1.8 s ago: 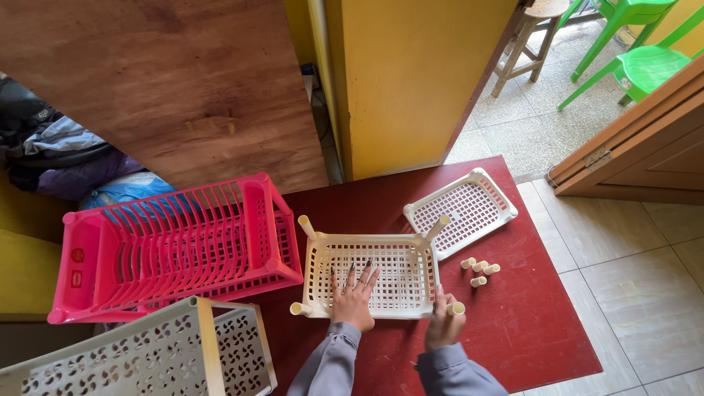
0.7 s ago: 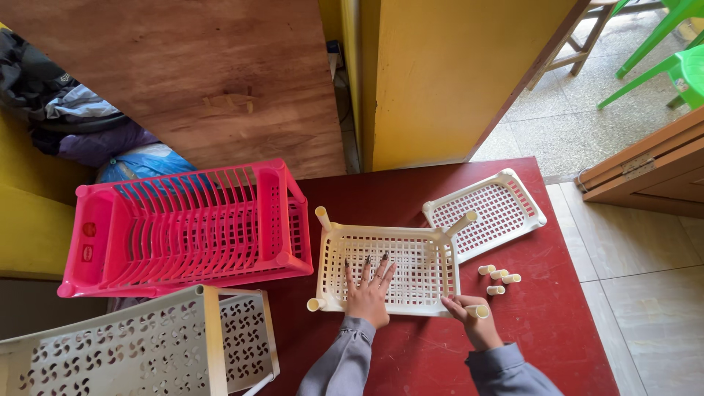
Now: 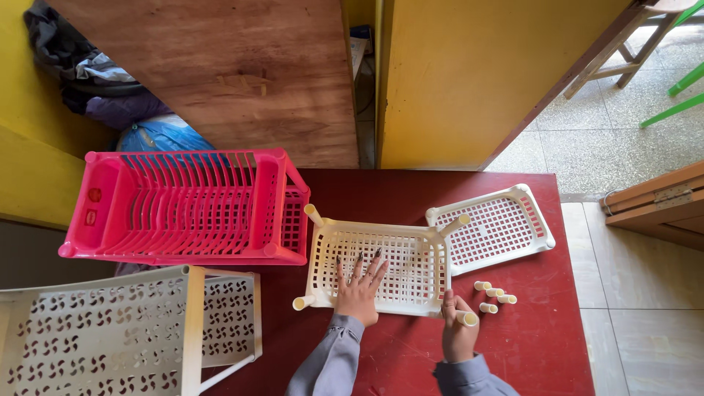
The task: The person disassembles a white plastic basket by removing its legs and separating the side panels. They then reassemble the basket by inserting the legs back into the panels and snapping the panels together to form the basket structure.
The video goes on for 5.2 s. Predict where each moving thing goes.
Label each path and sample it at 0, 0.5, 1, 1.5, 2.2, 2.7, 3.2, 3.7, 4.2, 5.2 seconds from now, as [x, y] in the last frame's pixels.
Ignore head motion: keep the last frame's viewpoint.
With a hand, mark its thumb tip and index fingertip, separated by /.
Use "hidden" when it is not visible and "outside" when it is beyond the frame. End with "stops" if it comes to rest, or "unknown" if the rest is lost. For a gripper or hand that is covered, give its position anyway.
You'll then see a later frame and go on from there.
white plastic leg tube: [460, 316] [512, 269] [490, 251] [470, 230] stops
white plastic leg tube: [453, 227] [453, 227] [453, 227] [453, 227] [468, 242] [475, 245] [478, 247] [490, 247] [495, 219] [484, 256]
left hand: [364, 302]/[386, 261] [365, 299]/[388, 258] [365, 298]/[388, 257] [366, 300]/[388, 259] [368, 317]/[391, 270] [369, 318]/[393, 271] [368, 316]/[396, 271] [372, 312]/[399, 270] stops
right hand: [452, 291]/[443, 312] [491, 259]/[490, 268] [480, 242]/[486, 244] [478, 241]/[479, 242] [461, 222]/[460, 241] [471, 220]/[463, 239] [477, 224]/[468, 242] [471, 246]/[482, 256] [509, 212]/[503, 210] [438, 266]/[466, 238]

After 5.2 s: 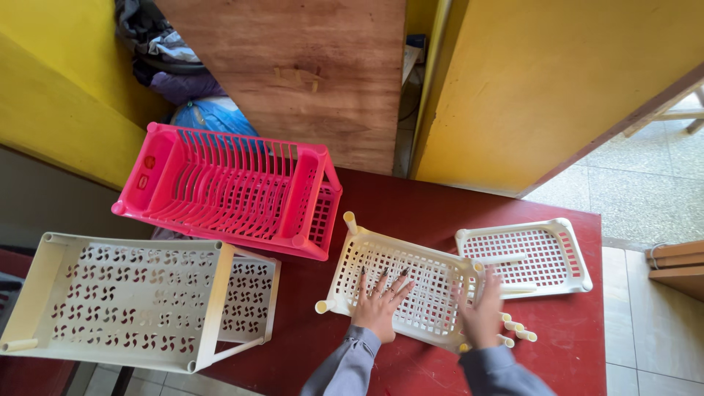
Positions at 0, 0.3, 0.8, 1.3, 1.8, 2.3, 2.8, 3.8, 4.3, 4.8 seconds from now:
white plastic leg tube: [326, 306] [326, 306] [326, 306] [319, 300] [325, 304] [322, 304] [327, 293] [323, 299] [312, 299] [328, 286]
left hand: [382, 321]/[412, 282] [389, 337]/[409, 283] [331, 322]/[315, 289] [338, 304]/[326, 309] [342, 309]/[334, 313] [341, 307]/[333, 312] [340, 302]/[331, 306] [340, 309]/[327, 312] [331, 298]/[323, 306] [333, 284]/[340, 270]
right hand: [456, 289]/[490, 265] [418, 313]/[423, 282] [418, 309]/[421, 279] [418, 307]/[421, 280] [419, 307]/[422, 280] [417, 306]/[423, 280] [409, 305]/[424, 277] stops

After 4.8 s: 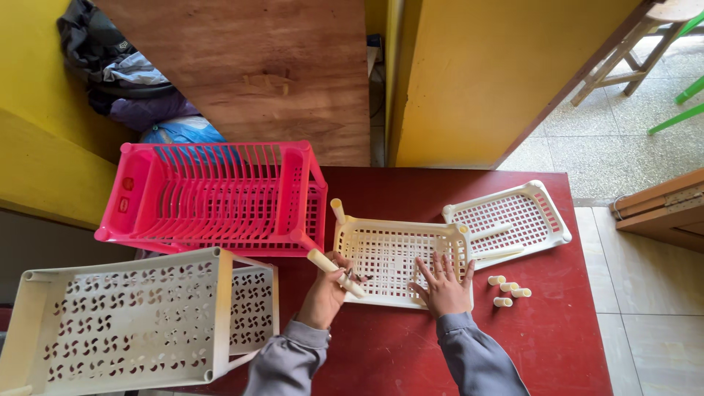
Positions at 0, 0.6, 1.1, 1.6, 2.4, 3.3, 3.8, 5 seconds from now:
white plastic leg tube: [336, 273] [403, 270] [498, 241] [475, 212] stops
white plastic leg tube: [339, 210] [339, 210] [339, 210] [339, 210] [333, 246] [329, 241] [335, 229] [365, 184]
left hand: [342, 269]/[345, 255] [415, 267]/[407, 257] [431, 292]/[413, 263] [436, 297]/[415, 270] [333, 241]/[333, 250] [328, 233]/[329, 257] [334, 231]/[331, 252] [353, 254]/[331, 255]
right hand: [411, 285]/[418, 256] [420, 298]/[424, 287] [503, 247]/[489, 255] [467, 261]/[482, 240] [409, 296]/[411, 263] [398, 317]/[406, 262] [396, 312]/[408, 260] [394, 312]/[407, 258]

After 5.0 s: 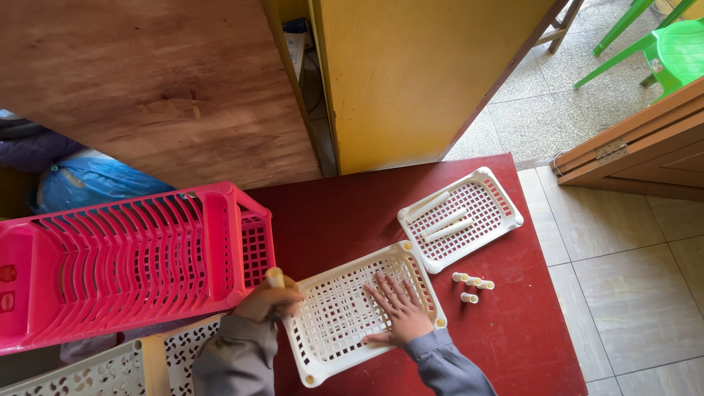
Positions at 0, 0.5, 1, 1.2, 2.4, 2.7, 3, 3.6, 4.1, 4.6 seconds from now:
white plastic basket tray: [361, 312] [361, 312] [361, 312] [361, 312] [363, 300] [353, 301] [338, 311] [337, 307] [336, 303] [340, 301]
white basket base with posts: hidden hidden hidden hidden hidden [378, 346] [376, 360] [371, 361] [371, 355] [377, 350]
white plastic leg tube: [278, 287] [315, 317] outside [413, 332] [490, 360] [490, 360] [490, 360] [490, 360] hidden hidden
left hand: [306, 301]/[281, 306] [351, 286]/[359, 279] [366, 320]/[372, 285] [378, 349]/[357, 291] [343, 348]/[369, 305] [330, 347]/[359, 307] [367, 337]/[385, 312] [367, 337]/[379, 302] [366, 335]/[379, 299] [371, 318]/[381, 300]
right hand: [364, 344]/[368, 284] [359, 346]/[364, 284] [368, 336]/[368, 320] [414, 304]/[409, 299] [416, 319]/[415, 305] [411, 328]/[407, 324] [400, 339]/[403, 343] [404, 320]/[411, 319] [404, 313]/[412, 312] [404, 312]/[402, 310]

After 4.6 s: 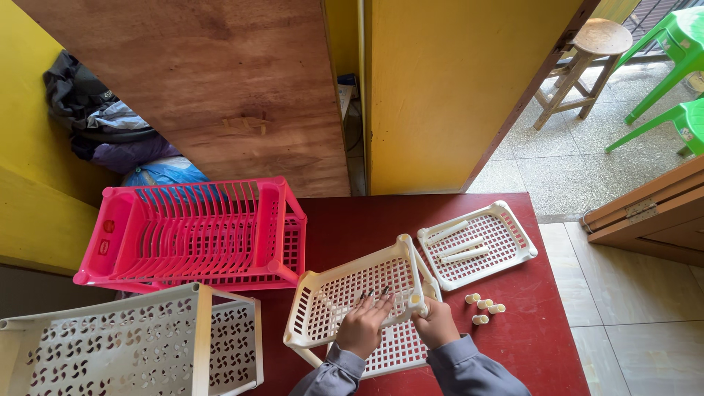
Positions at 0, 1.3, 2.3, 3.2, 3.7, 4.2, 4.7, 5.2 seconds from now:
white plastic basket tray: [356, 294] [357, 290] [372, 294] [373, 283] [377, 280] [364, 276] [348, 276] [367, 292]
white basket base with posts: [385, 343] [393, 343] [391, 358] [390, 354] [386, 353] [389, 349] [366, 350] [360, 355]
left hand: [383, 315]/[393, 298] [385, 316]/[403, 305] [384, 339]/[383, 304] [399, 312]/[407, 285] [397, 310]/[417, 286] [363, 303]/[384, 277] [364, 321]/[382, 288] [347, 328]/[354, 323]
right hand: [414, 311]/[411, 310] [433, 334]/[421, 315] [404, 321]/[401, 311] [402, 311]/[402, 317] [410, 306]/[413, 311] [428, 320]/[438, 334] [383, 337]/[386, 341] [428, 318]/[453, 298]

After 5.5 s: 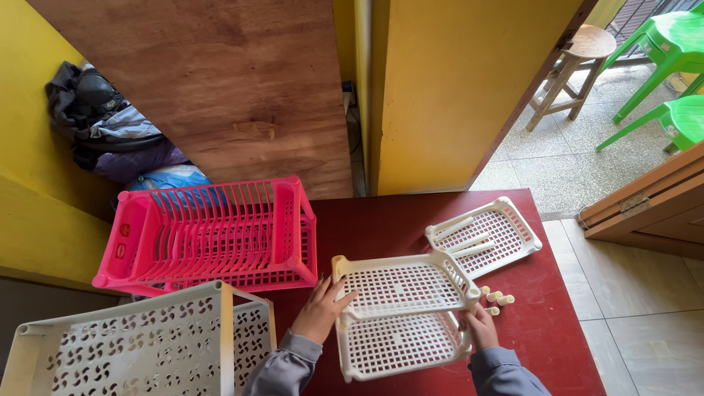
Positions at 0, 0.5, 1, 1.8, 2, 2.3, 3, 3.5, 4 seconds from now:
white plastic basket tray: [404, 286] [384, 297] [398, 280] [389, 276] [387, 280] [396, 274] [378, 277] [381, 280] [402, 266]
white basket base with posts: [400, 343] [403, 356] [420, 338] [423, 326] [427, 330] [427, 330] [439, 309] [418, 336] [422, 335]
left hand: [335, 308]/[356, 290] [426, 317]/[437, 297] [426, 315]/[444, 295] [418, 301]/[434, 281] [420, 301]/[434, 281] [425, 306]/[441, 290] [417, 305]/[422, 278] [410, 314]/[429, 302] [381, 290]/[406, 280]
right hand: [459, 305]/[456, 303] [439, 324]/[435, 328] [452, 312]/[457, 317] [444, 305]/[454, 308] [441, 305]/[451, 306] [437, 338]/[444, 342] [442, 305]/[448, 307] [460, 309]/[471, 293] [453, 302]/[450, 301]

